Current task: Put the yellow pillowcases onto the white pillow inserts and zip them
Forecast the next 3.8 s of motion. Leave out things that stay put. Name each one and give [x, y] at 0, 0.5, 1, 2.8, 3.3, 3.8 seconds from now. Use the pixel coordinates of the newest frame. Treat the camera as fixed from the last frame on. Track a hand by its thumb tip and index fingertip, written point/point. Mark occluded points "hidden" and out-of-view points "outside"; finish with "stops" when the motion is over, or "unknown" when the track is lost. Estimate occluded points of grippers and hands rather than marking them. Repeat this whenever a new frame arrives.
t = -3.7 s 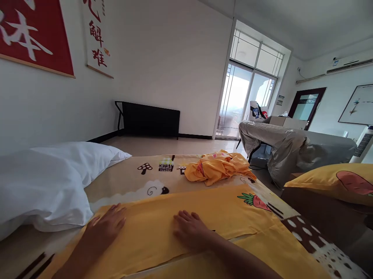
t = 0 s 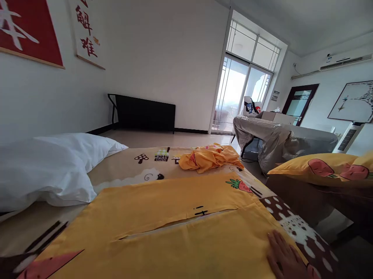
right hand: [267, 256]/[263, 235] [186, 210]/[183, 205] [228, 193]/[229, 186] [179, 249]/[175, 240] [193, 247]/[186, 226] [195, 243]/[189, 234]

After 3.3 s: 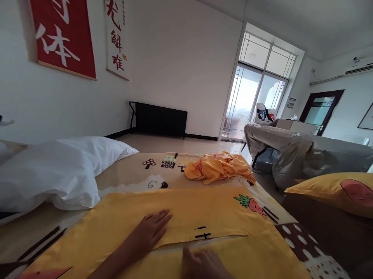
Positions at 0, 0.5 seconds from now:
left hand: [166, 228]/[172, 217] [191, 237]/[200, 221]
right hand: outside/[185, 250] [193, 277]/[187, 261]

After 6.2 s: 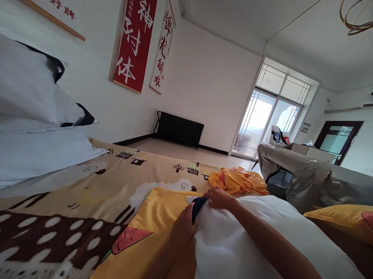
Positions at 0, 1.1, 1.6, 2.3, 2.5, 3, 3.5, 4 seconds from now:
left hand: [194, 219]/[194, 204] [205, 214]/[206, 210] [206, 211]/[210, 213] [206, 214]/[206, 215] [206, 210]/[210, 213] [207, 207]/[219, 212] [211, 218]/[209, 228] [200, 213]/[201, 204]
right hand: [210, 204]/[204, 200] [210, 200]/[210, 200] [205, 208]/[207, 207] [215, 198]/[224, 201] [221, 186]/[228, 190] [218, 181]/[225, 186] [219, 176]/[226, 181] [218, 179]/[224, 185]

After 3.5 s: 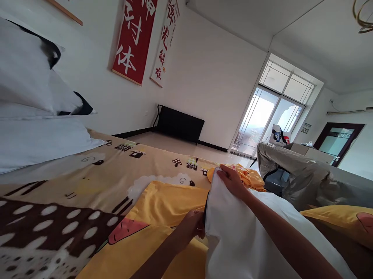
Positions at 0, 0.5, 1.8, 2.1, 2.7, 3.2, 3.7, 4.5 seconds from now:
white pillow insert with dark trim: [262, 236] [260, 238] [272, 236] [276, 252] [277, 251] [277, 250] [275, 251] [271, 249]
left hand: [209, 213]/[206, 223] [197, 208]/[199, 199] [193, 228]/[193, 230] [187, 228]/[190, 230] [188, 227]/[193, 227] [214, 262]/[226, 254] [222, 244]/[221, 251] [206, 247]/[198, 253]
right hand: [218, 171]/[225, 177] [217, 174]/[223, 181] [213, 260]/[224, 271] outside outside outside outside outside

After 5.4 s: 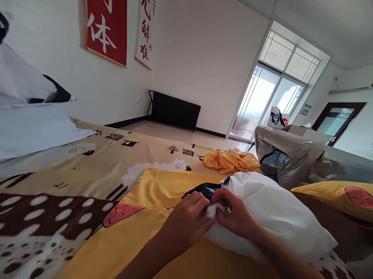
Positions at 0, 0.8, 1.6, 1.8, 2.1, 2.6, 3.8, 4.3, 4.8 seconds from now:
yellow carrot-print pillowcase: [149, 225] [149, 225] [149, 225] [149, 225] [149, 225] [149, 225] [167, 216] [179, 230] [175, 235]
white pillow insert with dark trim: [265, 213] [267, 213] [257, 200] [252, 202] [251, 199] [251, 197] [271, 207] [270, 207] [265, 209]
left hand: [213, 218]/[209, 213] [211, 210]/[212, 212] [218, 151]/[215, 154] [201, 158]/[198, 162] [192, 160]/[189, 164] [202, 166]/[200, 171] [234, 270]/[238, 262] [184, 199]/[189, 192] [185, 206]/[189, 196]
right hand: [221, 213]/[214, 203] [232, 237]/[222, 208] [255, 206]/[254, 210] unknown

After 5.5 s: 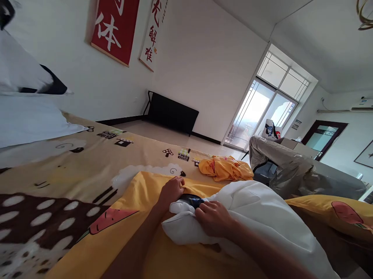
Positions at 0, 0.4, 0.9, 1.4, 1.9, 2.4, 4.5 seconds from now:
yellow carrot-print pillowcase: [163, 252] [169, 252] [183, 249] [173, 265] [179, 268] [180, 265] [162, 264]
white pillow insert with dark trim: [256, 219] [256, 220] [262, 222] [269, 226] [278, 229] [271, 229] [266, 233]
left hand: [182, 188]/[184, 187] [189, 187]/[190, 188] [188, 188]/[188, 190] [182, 200]/[179, 198] [205, 183]/[201, 185] [212, 189]/[207, 189] [186, 215]/[191, 208]
right hand: [197, 216]/[200, 218] [193, 214]/[194, 214] [197, 196]/[196, 196] [200, 197]/[197, 196] [201, 200]/[198, 198] [192, 206]/[187, 207] [216, 225]/[208, 216]

